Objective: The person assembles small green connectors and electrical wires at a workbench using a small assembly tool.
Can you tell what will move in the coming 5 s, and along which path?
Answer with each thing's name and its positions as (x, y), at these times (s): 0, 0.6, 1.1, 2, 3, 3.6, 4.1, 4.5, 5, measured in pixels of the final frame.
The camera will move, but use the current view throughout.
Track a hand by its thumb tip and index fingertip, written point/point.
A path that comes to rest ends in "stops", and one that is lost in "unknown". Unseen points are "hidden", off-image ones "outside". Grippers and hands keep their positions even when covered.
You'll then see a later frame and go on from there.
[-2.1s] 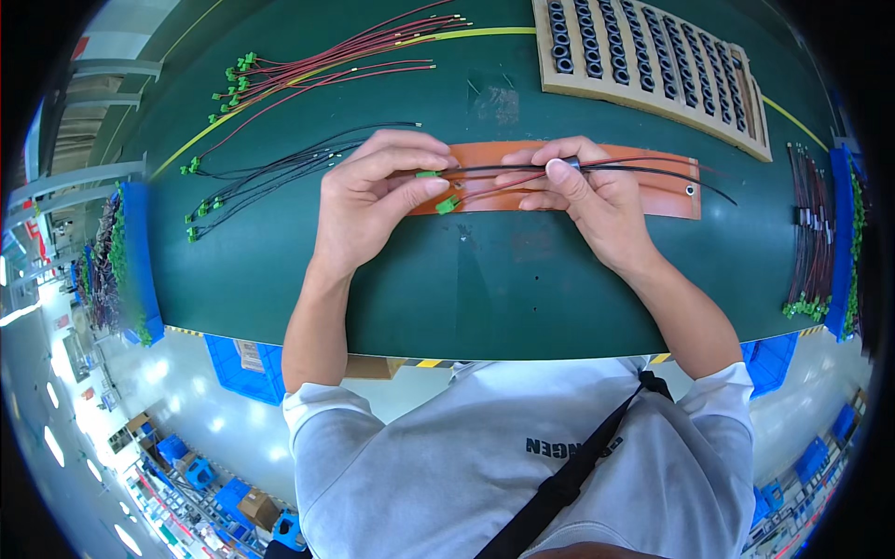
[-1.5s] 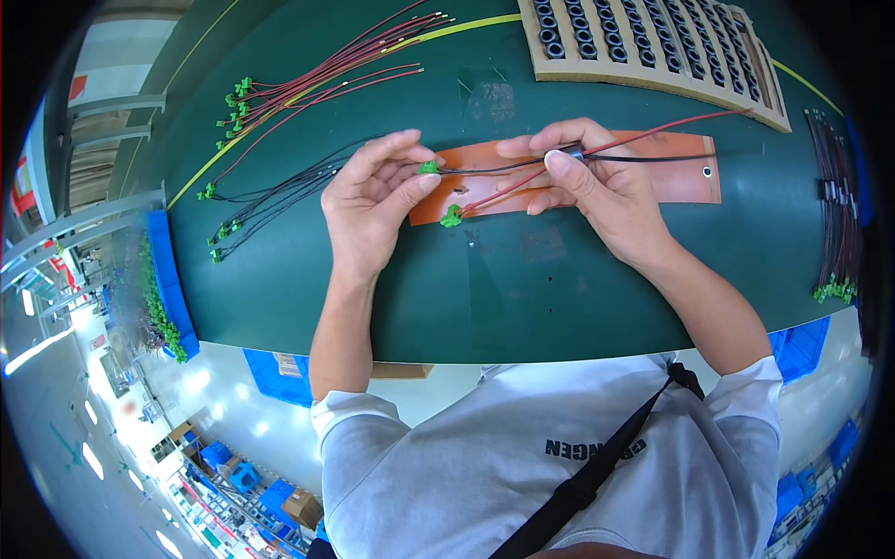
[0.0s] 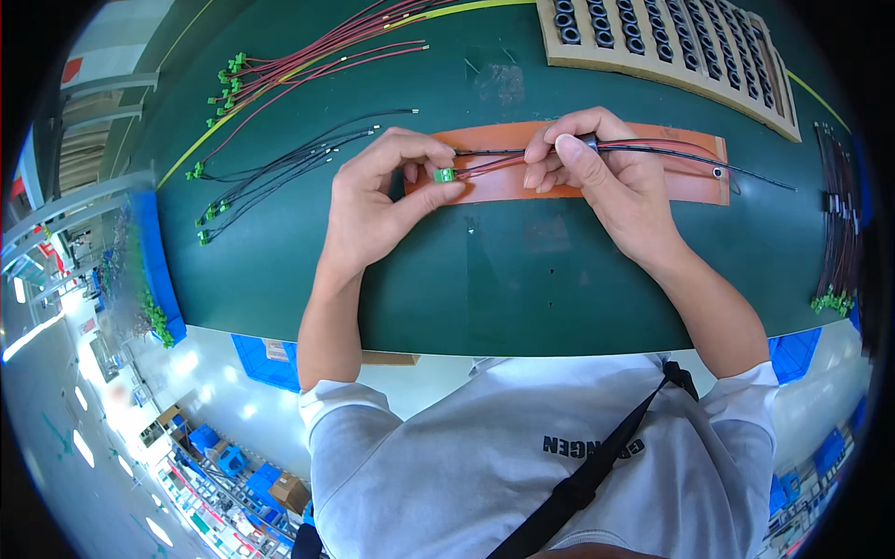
red and black wire pair with green connectors and ferrite ring: (586, 144) (566, 171) (564, 174) (571, 162) stops
left hand: (447, 188)/(444, 153) (489, 215)/(471, 178) (496, 218)/(488, 190) (456, 185)/(434, 152) (487, 217)/(457, 163) (469, 205)/(459, 173) (464, 207)/(448, 175) (470, 207)/(464, 172) (477, 209)/(475, 174)
right hand: (566, 142)/(545, 141) (549, 176)/(530, 166) (547, 182)/(529, 172) (559, 166)/(538, 161) stops

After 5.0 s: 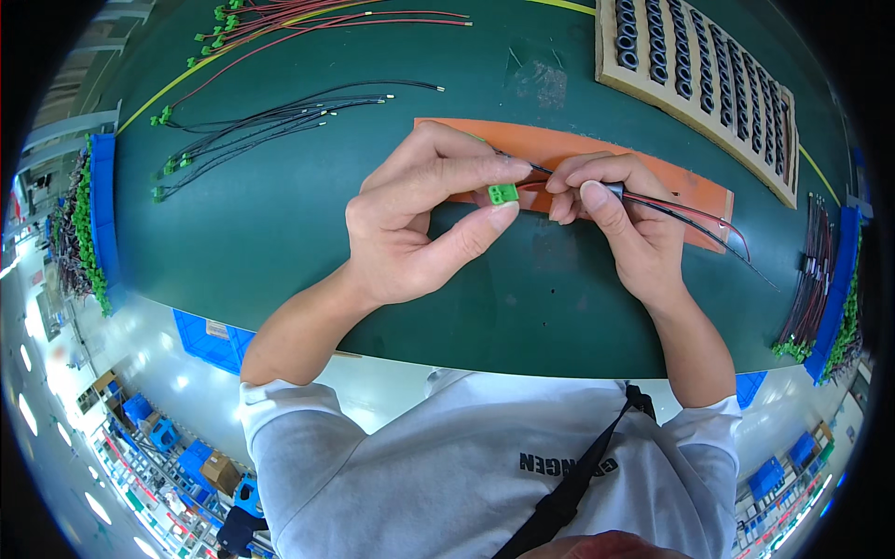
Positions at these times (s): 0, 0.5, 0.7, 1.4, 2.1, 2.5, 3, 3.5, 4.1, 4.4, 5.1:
left hand: (498, 214)/(511, 176) (498, 211)/(493, 171) (509, 227)/(504, 187) (520, 234)/(517, 196) (480, 173)/(481, 135) (471, 163)/(461, 129) (480, 171)/(472, 130) (472, 153)/(483, 125) (471, 138)/(476, 105) (485, 163)/(486, 124) (511, 230)/(530, 184)
right hand: (591, 191)/(570, 177) (597, 185)/(572, 174) (590, 193)/(566, 179) (586, 194)/(567, 179) (596, 188)/(571, 174) (595, 187)/(571, 175) (598, 188)/(570, 174) (598, 187)/(571, 175) (599, 169)/(569, 163) (600, 177)/(573, 170) (593, 195)/(571, 184)

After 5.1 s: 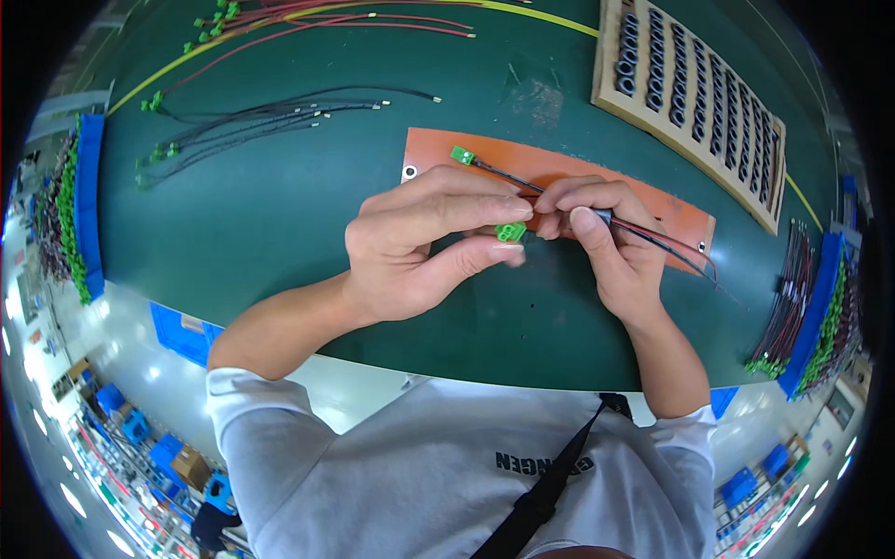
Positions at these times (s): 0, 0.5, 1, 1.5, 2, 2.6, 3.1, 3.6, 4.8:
red and black wire pair with green connectors and ferrite ring: (600, 217) (598, 212) (600, 214) (597, 217) (598, 215) (588, 209) (594, 207) (596, 205) (574, 201)
left hand: (498, 245)/(521, 202) (489, 227)/(522, 188) (491, 229)/(521, 196) (501, 244)/(517, 202) (482, 210)/(491, 172) (428, 179)/(440, 157) (441, 189)/(453, 168) (440, 192)/(455, 172) (542, 185)/(587, 164)

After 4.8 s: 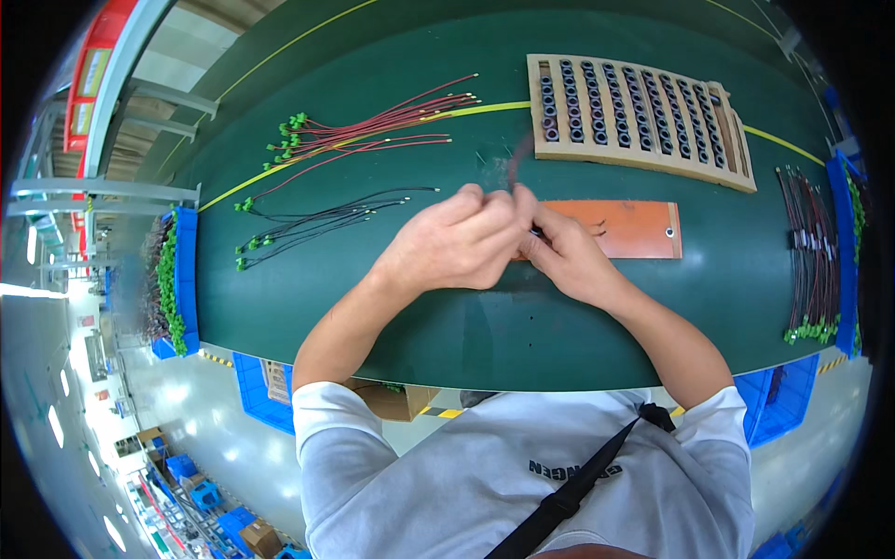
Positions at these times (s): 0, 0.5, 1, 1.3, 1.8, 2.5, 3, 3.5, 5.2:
red and black wire pair with green connectors and ferrite ring: (536, 231) (529, 226) (524, 232) (527, 228) (529, 221) (522, 225) (543, 228) (557, 228) (551, 232)
left hand: (504, 225)/(523, 201) (373, 191)/(381, 165) (474, 233)/(467, 222) (479, 227)/(468, 219) (487, 236)/(473, 234) (512, 241)/(512, 227) (557, 230)/(560, 209) (568, 226)/(568, 225) (548, 250)/(540, 239)
right hand: (514, 235)/(510, 229) (513, 234)/(514, 235) (516, 206)/(518, 220) (522, 197)/(524, 215) (529, 194)/(529, 212) (535, 213)/(519, 210) (615, 206)/(600, 201) (598, 214)/(595, 215) (622, 223)/(636, 234)

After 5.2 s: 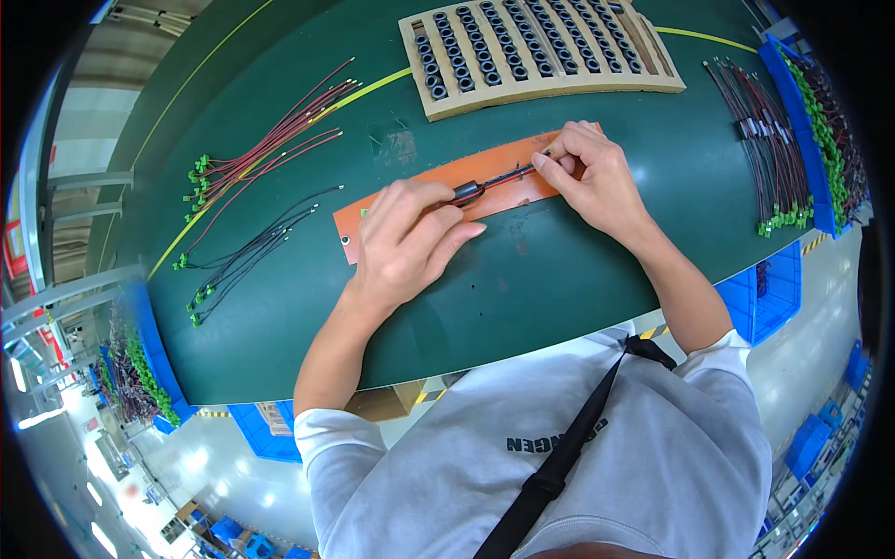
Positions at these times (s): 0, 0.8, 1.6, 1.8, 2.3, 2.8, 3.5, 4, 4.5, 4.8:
red and black wire pair with green connectors and ferrite ring: (466, 193) (469, 189) (500, 178) (504, 180) (525, 162) (538, 156) (498, 175) (497, 178) (543, 164) (539, 159)
left hand: (467, 213)/(453, 204) (460, 201)/(459, 194) (501, 182)/(493, 166) (505, 186)/(495, 168) (545, 156)/(547, 140) (564, 156)/(561, 166) (512, 193)/(499, 157) (494, 189)/(499, 161) (566, 162)/(557, 174) (555, 160)/(544, 178)
right hand: (541, 160)/(562, 168) (540, 166)/(554, 167) (564, 153)/(580, 157) (559, 156)/(577, 161) (578, 144)/(595, 155) (573, 141)/(592, 153) (570, 130)/(595, 148) (569, 137)/(593, 149) (578, 143)/(600, 160) (567, 140)/(589, 156)

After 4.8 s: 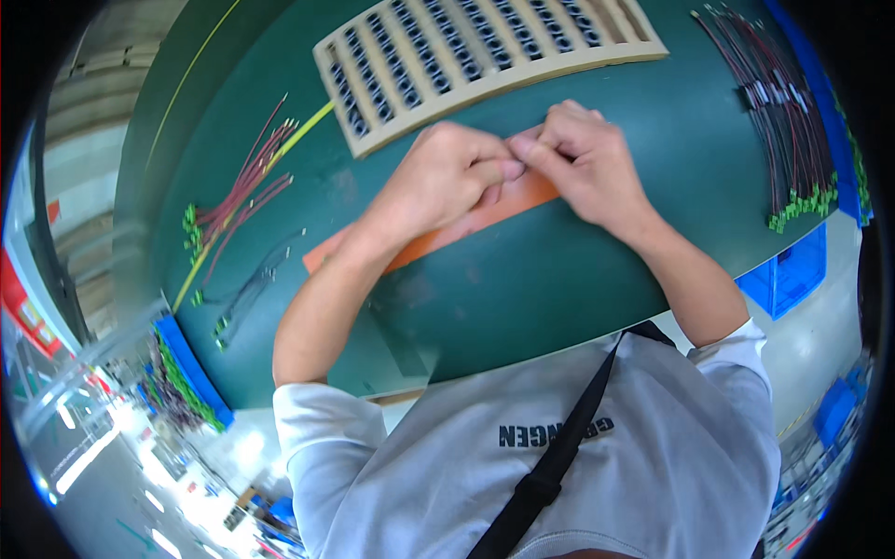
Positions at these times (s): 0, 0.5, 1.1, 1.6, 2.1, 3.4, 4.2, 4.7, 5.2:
red and black wire pair with green connectors and ferrite ring: (489, 173) (450, 198) (432, 198) (434, 202) (401, 195) (459, 257) (468, 281) hidden (780, 98)
left hand: (510, 169)/(500, 189) (423, 214)/(416, 202) (419, 210)/(423, 211) (412, 213)/(423, 217) (380, 229)/(383, 224) (465, 262)/(483, 237) (478, 281)/(456, 222) (482, 292)/(491, 259) (499, 298)/(506, 293)
right hand: (517, 149)/(548, 160) (489, 213)/(473, 150) (428, 206)/(426, 195) (440, 215)/(447, 195) (422, 202)/(404, 177) (474, 148)/(448, 177) (460, 286)/(449, 268) unknown

